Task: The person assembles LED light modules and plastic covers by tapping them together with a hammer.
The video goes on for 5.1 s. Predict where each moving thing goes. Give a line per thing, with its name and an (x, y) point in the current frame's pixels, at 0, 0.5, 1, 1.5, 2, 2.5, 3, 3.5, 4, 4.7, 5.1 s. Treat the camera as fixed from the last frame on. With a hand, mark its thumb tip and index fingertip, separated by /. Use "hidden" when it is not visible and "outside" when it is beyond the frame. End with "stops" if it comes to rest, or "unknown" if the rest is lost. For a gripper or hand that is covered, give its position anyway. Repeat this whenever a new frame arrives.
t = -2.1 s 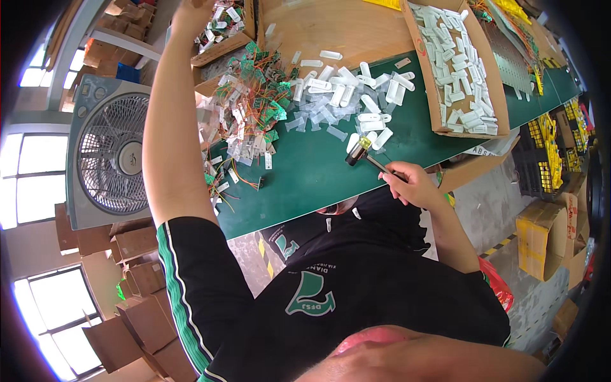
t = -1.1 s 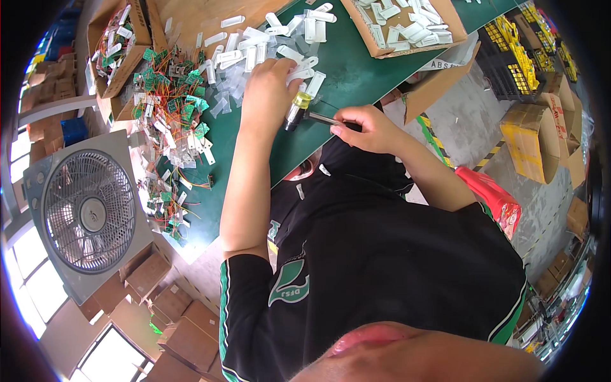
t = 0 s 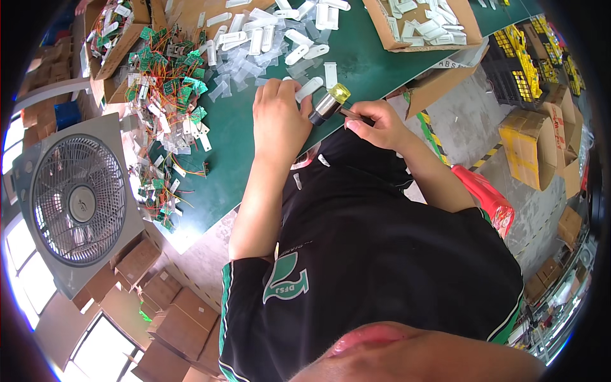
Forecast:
small mallet with yellow and black head: (346, 112) (356, 103) (357, 96) (355, 89) (351, 105) (279, 113) (277, 100) (272, 91) (271, 88) (268, 93) (269, 95)
white oblong plastic housing: (308, 89) (281, 122) (281, 122) (281, 122) (281, 122) (281, 122) (281, 122) (281, 120) (281, 117) (280, 123) (281, 126)
LED module wired to green circuit board: (191, 172) (191, 172) (212, 174) (225, 189) (216, 172) (286, 171) (278, 136) (278, 124) (279, 121) (278, 127) (278, 129)
left hand: (307, 101)/(297, 89) (259, 139)/(252, 131) (229, 173)/(222, 178) (212, 162)/(185, 158) (212, 158)/(212, 159) (281, 159)/(283, 151) (275, 142)/(272, 135) (277, 132)/(271, 126) (279, 129)/(272, 122) (276, 135)/(270, 124) (277, 137)/(268, 124)
right hand: (349, 127)/(354, 129) (357, 121)/(362, 126) (359, 112)/(360, 121) (359, 106)/(360, 117) (351, 125)/(352, 131) (289, 145)/(294, 142) (286, 127)/(291, 124) (284, 112)/(292, 102) (284, 108)/(290, 95) (283, 119)/(292, 97) (286, 124)/(296, 101)

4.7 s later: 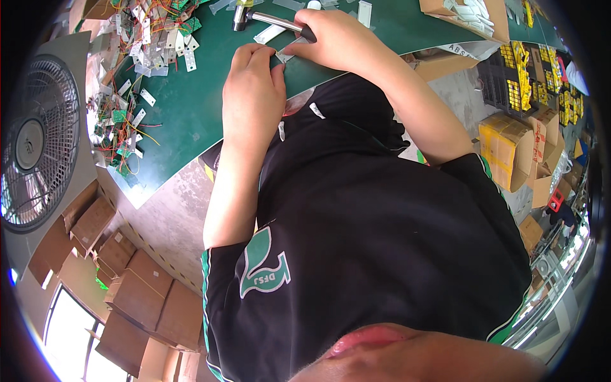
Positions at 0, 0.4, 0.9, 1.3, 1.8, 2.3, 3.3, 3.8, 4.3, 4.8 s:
small mallet with yellow and black head: (275, 21) (275, 24) (274, 25) (276, 23) (334, 1) (318, 4) (283, 23) (276, 22) (293, 19) (298, 20)
left hand: (277, 67)/(272, 53) (277, 68)/(270, 52) (278, 86)/(283, 65) (282, 93)/(288, 71) (283, 92)/(288, 71) (282, 92)/(286, 68) (281, 89)/(288, 66) stops
right hand: (287, 51)/(301, 31) (287, 59)/(304, 37) (287, 57)/(299, 33) (288, 51)/(300, 31) (335, 16)/(344, 8) (339, 18)/(350, 15) (307, 50)/(302, 44) (300, 41)/(307, 39) stops

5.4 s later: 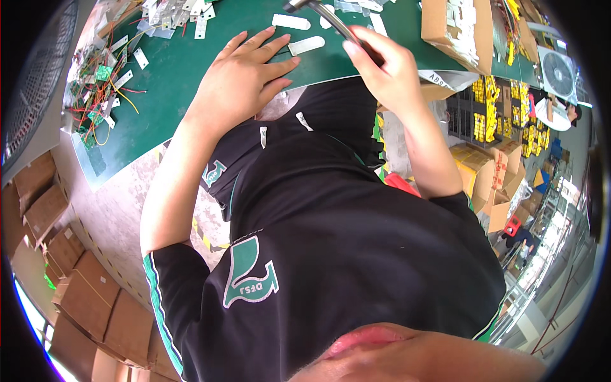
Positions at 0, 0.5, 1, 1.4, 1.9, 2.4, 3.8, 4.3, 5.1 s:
small mallet with yellow and black head: (336, 24) (334, 58) (319, 31) (296, 25) (321, 16) (287, 20) (275, 12) (349, 44) (351, 44)
right hand: (344, 50)/(344, 38) (350, 77)/(348, 61) (323, 62)/(332, 44) (315, 53)/(322, 40) (318, 37)/(328, 40) (308, 40)/(316, 34) (294, 38)/(308, 24) (358, 64)/(353, 47) (362, 64)/(362, 53)

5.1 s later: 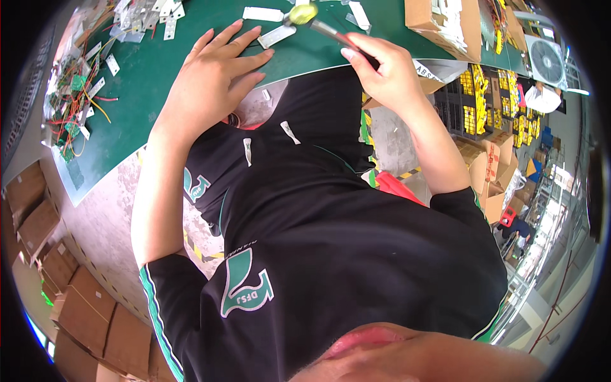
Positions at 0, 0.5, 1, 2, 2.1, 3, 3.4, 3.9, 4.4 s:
small mallet with yellow and black head: (332, 33) (278, 29) (277, 27) (324, 33) (328, 35) (332, 44) (326, 47) (328, 45) (336, 44)
white oblong plastic housing: (277, 35) (277, 35) (277, 32) (276, 24) outside hidden hidden hidden hidden
white oblong plastic housing: hidden hidden hidden hidden hidden hidden outside (256, 42) (249, 43)
LED module wired to green circuit board: (260, 43) hidden hidden (242, 58) (237, 31) hidden hidden hidden hidden
clear plastic cover: (277, 35) hidden hidden (268, 30) outside hidden hidden hidden hidden
left hand: (255, 76)/(270, 55) (235, 74)/(243, 52) (226, 62)/(241, 38) (253, 39)/(249, 30) (234, 2)/outside outside outside (242, 42)/(239, 42) (168, 24)/(162, 23)
right hand: (345, 54)/(344, 44) (304, 59)/(303, 56) (295, 50)/(297, 49) (333, 56)/(317, 60) (337, 58)/(320, 62) (337, 65)/(330, 72) (332, 69)/(331, 78) (335, 68)/(330, 76) (340, 66)/(340, 76)

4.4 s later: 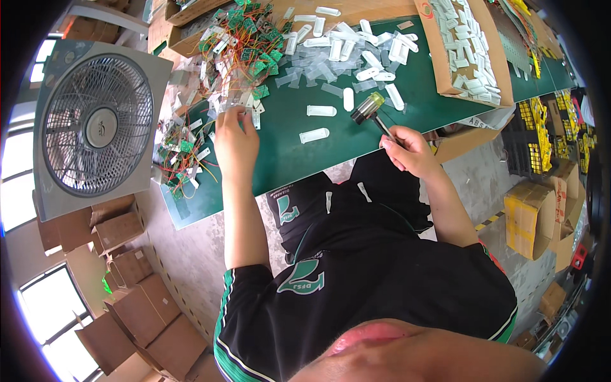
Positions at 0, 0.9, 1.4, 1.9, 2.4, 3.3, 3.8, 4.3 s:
small mallet with yellow and black head: (380, 124) (384, 122) (380, 123) (380, 122) (379, 124) (309, 128) (357, 110) (359, 129)
LED module wired to green circuit board: hidden hidden hidden (217, 6) (238, 34) (291, 160) (321, 155) (323, 161)
left hand: (252, 115)/(248, 113) (218, 93)/(209, 86) (227, 46)/(216, 42) (195, 1)/outside (208, 35)/(218, 39) (251, 133)/(281, 124) (277, 169)/(299, 160) (281, 164)/(286, 157)
right hand: (384, 143)/(387, 151) (386, 142)/(388, 147) (384, 141)/(388, 149) (384, 142)/(387, 148) (384, 143)/(385, 148) (308, 148)/(313, 157) (353, 126)/(349, 133) (364, 150)/(360, 152)

